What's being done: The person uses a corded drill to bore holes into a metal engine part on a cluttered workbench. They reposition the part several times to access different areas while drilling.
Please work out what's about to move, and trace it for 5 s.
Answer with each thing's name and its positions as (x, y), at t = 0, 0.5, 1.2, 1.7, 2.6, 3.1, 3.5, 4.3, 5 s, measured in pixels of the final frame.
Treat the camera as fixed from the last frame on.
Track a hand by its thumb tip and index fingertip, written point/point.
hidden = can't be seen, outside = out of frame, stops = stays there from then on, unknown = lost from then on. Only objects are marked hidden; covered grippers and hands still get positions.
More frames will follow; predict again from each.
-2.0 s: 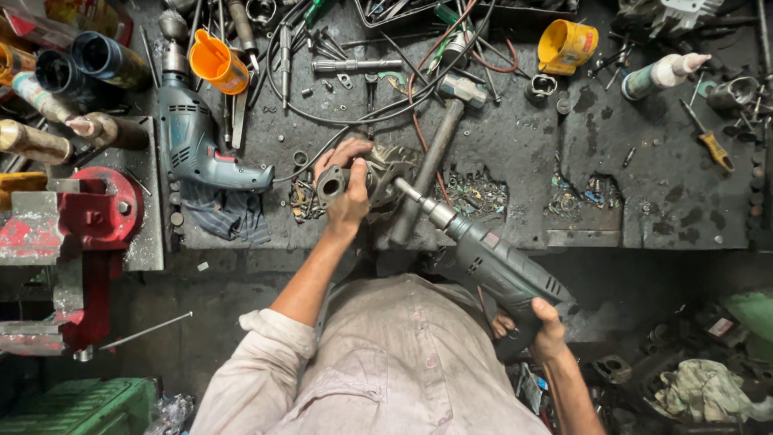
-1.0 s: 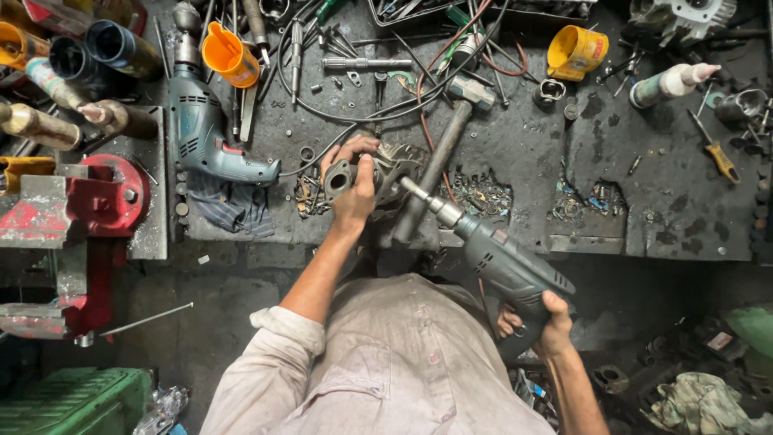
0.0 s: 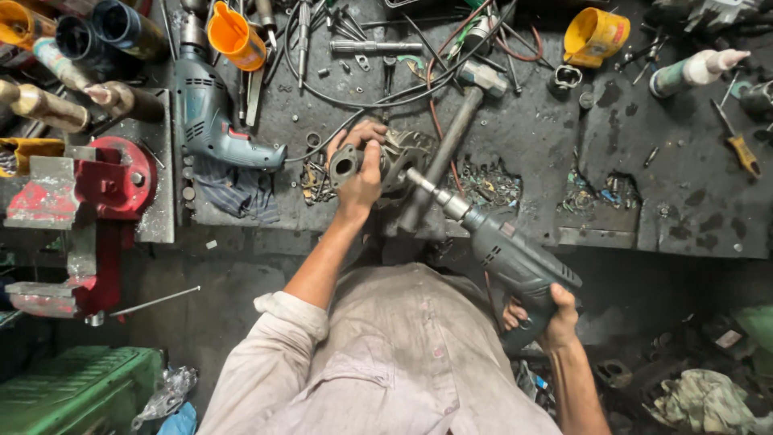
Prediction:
right hand: (557, 288)/(513, 299) (554, 287)/(511, 297) (554, 281)/(510, 295) (552, 281)/(507, 295) (548, 291)/(503, 291) (535, 300)/(503, 295) (541, 304)/(506, 296) (553, 296)/(506, 292) (559, 300)/(502, 291)

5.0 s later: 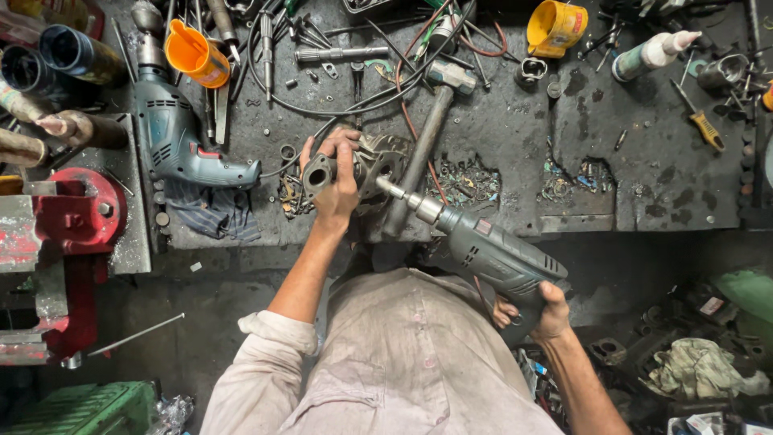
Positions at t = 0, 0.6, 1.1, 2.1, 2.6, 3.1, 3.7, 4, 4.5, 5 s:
gray corded drill with grinding bit: (495, 256) (498, 255) (497, 255) (483, 250) (452, 269) (450, 264) (465, 244) (468, 241) (482, 236) (483, 246)
metal cylinder head with flanged pipe: (366, 167) (364, 167) (364, 168) (367, 169) (366, 168) (364, 166) (345, 148) (365, 142) (365, 144) (354, 150)
left hand: (344, 145)/(355, 148) (338, 148)/(353, 148) (338, 146)/(354, 148) (348, 150)/(356, 147) (349, 153)/(354, 149) (343, 142)/(349, 145) (395, 107)/(363, 94) (374, 136)/(351, 109) (334, 134)/(347, 116) (371, 172)/(370, 163)
right hand: (547, 284)/(492, 282) (548, 281)/(503, 292) (548, 279)/(505, 292) (515, 302)/(502, 279) (468, 333)/(482, 250) (465, 328)/(482, 263) (498, 309)/(499, 253) (505, 301)/(500, 250) (521, 287)/(510, 258) (524, 291)/(512, 257)

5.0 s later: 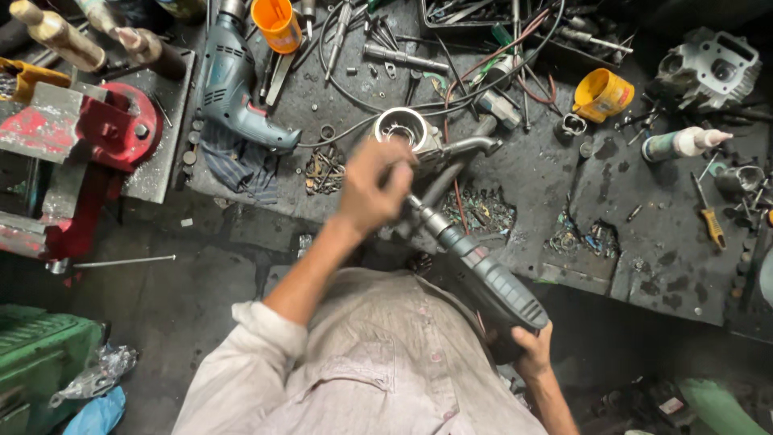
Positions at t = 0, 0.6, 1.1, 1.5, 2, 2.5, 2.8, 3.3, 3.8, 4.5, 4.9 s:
gray corded drill with grinding bit: (486, 275) (497, 256) (480, 271) (468, 275) (478, 277) (498, 257) (501, 261) (501, 266) (492, 274) (489, 271) (472, 277)
left hand: (411, 169)/(413, 160) (517, 295)/(490, 250) (497, 310)/(489, 257) (479, 319)/(485, 266) (489, 323)/(495, 274) (524, 282)/(502, 239) (525, 279)/(505, 235) (529, 289)/(507, 247) (514, 314)/(490, 267) (509, 301)/(503, 252) (486, 314)/(491, 265)
right hand: (515, 328)/(510, 293) (523, 306)/(506, 291) (494, 320)/(504, 288) (473, 322)/(495, 282) (496, 337)/(506, 295) (532, 289)/(505, 297) (533, 288)/(508, 302) (539, 302)/(512, 305) (522, 333)/(512, 304) (517, 325)/(511, 304) (485, 324)/(500, 294)

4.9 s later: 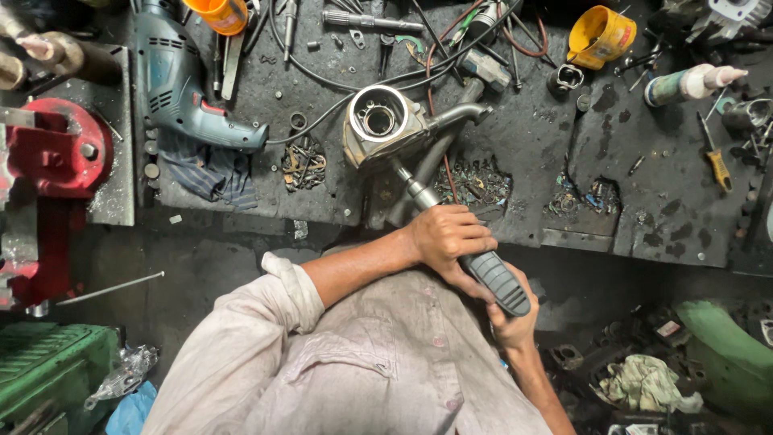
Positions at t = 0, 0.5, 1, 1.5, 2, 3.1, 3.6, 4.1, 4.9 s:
gray corded drill with grinding bit: (471, 254) (482, 266) (499, 236) (489, 239) (475, 256) (479, 253) (488, 252) (481, 257) (449, 269)
left hand: (488, 294)/(490, 243) (498, 313)/(502, 261) (539, 243)/(495, 214) (514, 259)/(500, 222) (485, 262)/(491, 246) (501, 252)/(489, 246) (518, 259)/(486, 239) (499, 257)/(489, 246) (413, 94)/(405, 91)
right hand: (488, 299)/(501, 264) (503, 322)/(514, 277) (551, 247)/(508, 258) (522, 282)/(510, 269) (487, 306)/(504, 268) (495, 304)/(499, 275) (519, 292)/(502, 279) (494, 302)/(498, 280) (451, 328)/(488, 281)

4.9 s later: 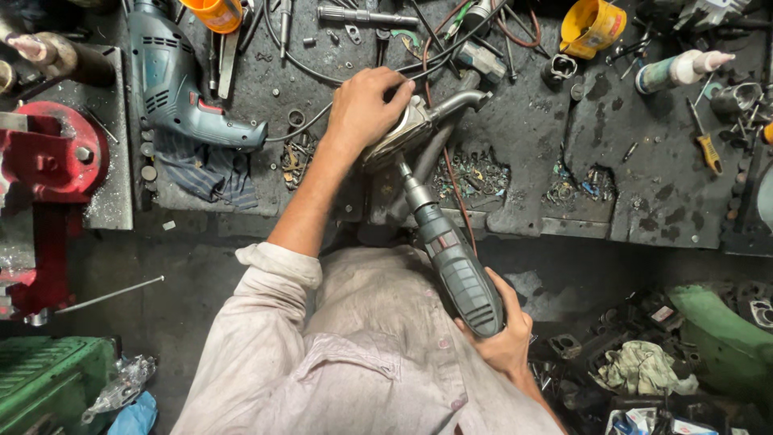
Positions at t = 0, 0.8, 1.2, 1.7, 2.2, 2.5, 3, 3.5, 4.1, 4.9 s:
gray corded drill with grinding bit: (452, 260) (448, 262) (446, 262) (486, 250) (495, 248) (499, 240) (483, 232) (477, 236) (485, 234) (485, 234)
metal cylinder head with flanged pipe: (393, 124) (396, 126) (397, 129) (392, 124) (383, 117) (370, 126) (383, 133) (381, 129) stops
left hand: (410, 86)/(401, 85) (414, 88)/(403, 87) (414, 91)/(404, 92) (389, 91)/(382, 73) (386, 139)/(364, 119) (337, 107)/(326, 94) (335, 111)/(342, 103) (337, 103)/(344, 94) (332, 100)/(346, 91) (330, 99)/(342, 90)
right hand: (456, 319)/(491, 270) (443, 332)/(488, 265) (448, 335)/(487, 261) (505, 311)/(519, 268) (517, 314)/(521, 276) (526, 308)/(526, 272) (503, 293)/(499, 263) (497, 302)/(503, 259) (507, 302)/(506, 268) (511, 297)/(504, 271)

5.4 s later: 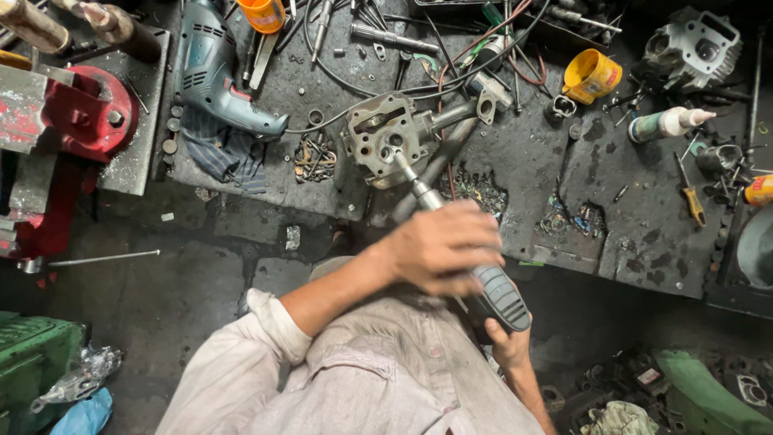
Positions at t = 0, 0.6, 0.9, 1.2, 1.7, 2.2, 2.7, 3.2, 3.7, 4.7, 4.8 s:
gray corded drill with grinding bit: (476, 259) (469, 265) (473, 261) (483, 253) (488, 246) (476, 247) (472, 249) (484, 243) (477, 246) (485, 257) (487, 254)
metal cylinder head with flanged pipe: (388, 139) (403, 141) (398, 140) (387, 138) (385, 131) (388, 133) (388, 135) (387, 134) (384, 133) (387, 150) (386, 150)
left hand: (475, 280)/(489, 250) (431, 163)/(430, 143) (396, 99)/(398, 85) (392, 89)/(393, 77) (376, 78)/(378, 70) (379, 87)/(379, 77) (386, 84)/(389, 78) (386, 82)/(389, 73) (392, 82)/(393, 74) (425, 118)/(431, 109) (425, 118)/(431, 109)
right hand: (488, 321)/(492, 287) (477, 326)/(493, 277) (490, 328)/(500, 283) (495, 320)/(491, 294) (509, 313)/(509, 283) (499, 314)/(499, 283) (496, 315)/(499, 282) (503, 311)/(505, 281) (499, 311)/(503, 280) (511, 320)/(504, 293) (513, 320)/(508, 293)

